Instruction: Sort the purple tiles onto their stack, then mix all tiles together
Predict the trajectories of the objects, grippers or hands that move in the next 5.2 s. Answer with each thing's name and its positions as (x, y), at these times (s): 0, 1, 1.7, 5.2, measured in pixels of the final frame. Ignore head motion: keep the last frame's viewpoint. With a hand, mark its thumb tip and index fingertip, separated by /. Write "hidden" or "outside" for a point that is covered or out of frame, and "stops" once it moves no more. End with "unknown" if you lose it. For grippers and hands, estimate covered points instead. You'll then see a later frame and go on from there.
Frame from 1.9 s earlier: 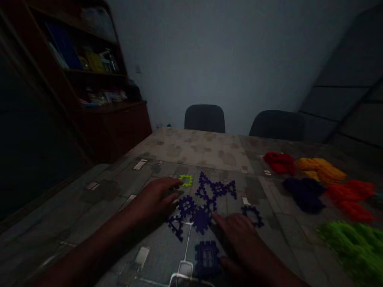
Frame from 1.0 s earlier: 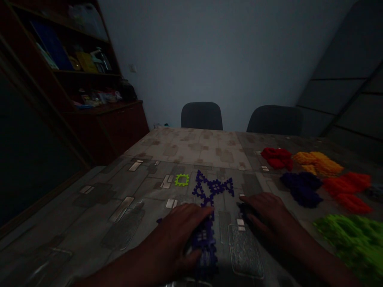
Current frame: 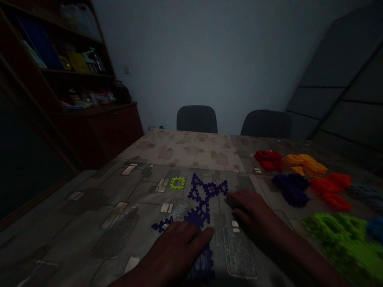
purple square lattice tile: (211, 189) (230, 247) (222, 248) hidden
purple square frame tile: (240, 212) (242, 213) (242, 213) (311, 171)
left hand: outside/(214, 232) (170, 193)/(173, 180) (173, 198)/(177, 187) unknown
right hand: (237, 209)/(225, 197) (242, 267)/(224, 217) (232, 270)/(212, 216) (313, 184)/(295, 154)

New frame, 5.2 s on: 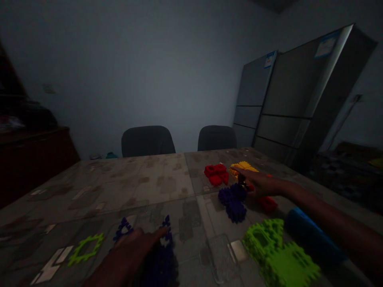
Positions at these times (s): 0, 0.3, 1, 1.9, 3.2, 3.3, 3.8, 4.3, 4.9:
purple square window tile: hidden hidden (208, 207) (232, 192) hidden hidden hidden hidden hidden
right hand: (248, 194)/(231, 166) (247, 194)/(229, 168) (248, 195)/(226, 172) (249, 196)/(227, 172) (247, 192)/(226, 174) (246, 194)/(225, 174) (255, 193)/(240, 178) outside (147, 273)/(133, 261)

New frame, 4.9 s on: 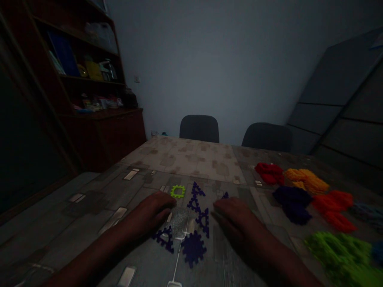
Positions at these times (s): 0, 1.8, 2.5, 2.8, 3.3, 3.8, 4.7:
purple triangle tile: (165, 238) (176, 223) (178, 221) (182, 219) (191, 215) (202, 214) hidden
purple triangle tile: (224, 199) (225, 218) (202, 221) (203, 220) (204, 220) (206, 216) (210, 213)
left hand: (169, 210)/(177, 208) (169, 225)/(174, 221) (170, 224)/(176, 218) unknown
right hand: (223, 221)/(212, 210) (228, 234)/(226, 216) (207, 237)/(199, 218) (213, 226)/(204, 211) (220, 215)/(212, 207) (213, 212)/(207, 211) (223, 219)/(218, 210)

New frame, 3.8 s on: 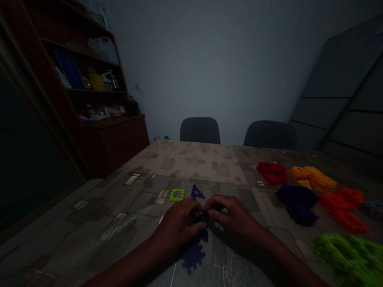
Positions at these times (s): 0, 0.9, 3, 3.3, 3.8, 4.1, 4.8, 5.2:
purple triangle tile: (193, 206) (193, 206) (193, 206) (194, 207) (195, 207) (205, 226) (205, 232) hidden
left hand: (202, 225)/(202, 216) (185, 224)/(191, 226) unknown
right hand: (211, 214)/(204, 214) (224, 221)/(218, 212) (219, 232)/(203, 229) (218, 231)/(207, 215) (223, 214)/(213, 207) (226, 208)/(217, 202) (212, 197)/(211, 195) (197, 190)/(201, 188)

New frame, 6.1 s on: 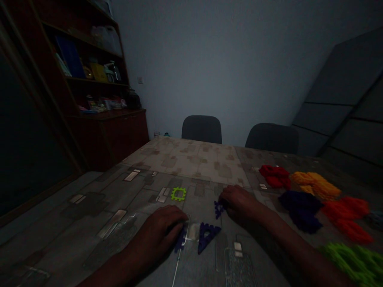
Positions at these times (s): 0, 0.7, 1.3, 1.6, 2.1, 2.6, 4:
purple triangle tile: (207, 236) (207, 236) (207, 236) (207, 234) (206, 235) (203, 233) (294, 212)
purple triangle tile: (219, 209) (209, 226) hidden hidden hidden hidden hidden
left hand: (182, 224)/(188, 227) (183, 225)/(188, 229) (198, 260)/(200, 239) (197, 253)/(200, 241) (197, 249)/(202, 233) (194, 240)/(198, 232) (285, 218)/(297, 205)
right hand: (230, 206)/(223, 206) (224, 228)/(216, 224) (219, 244)/(213, 232) (219, 240)/(214, 232) (220, 244)/(215, 233) (216, 243)/(213, 233) (312, 227)/(304, 216)

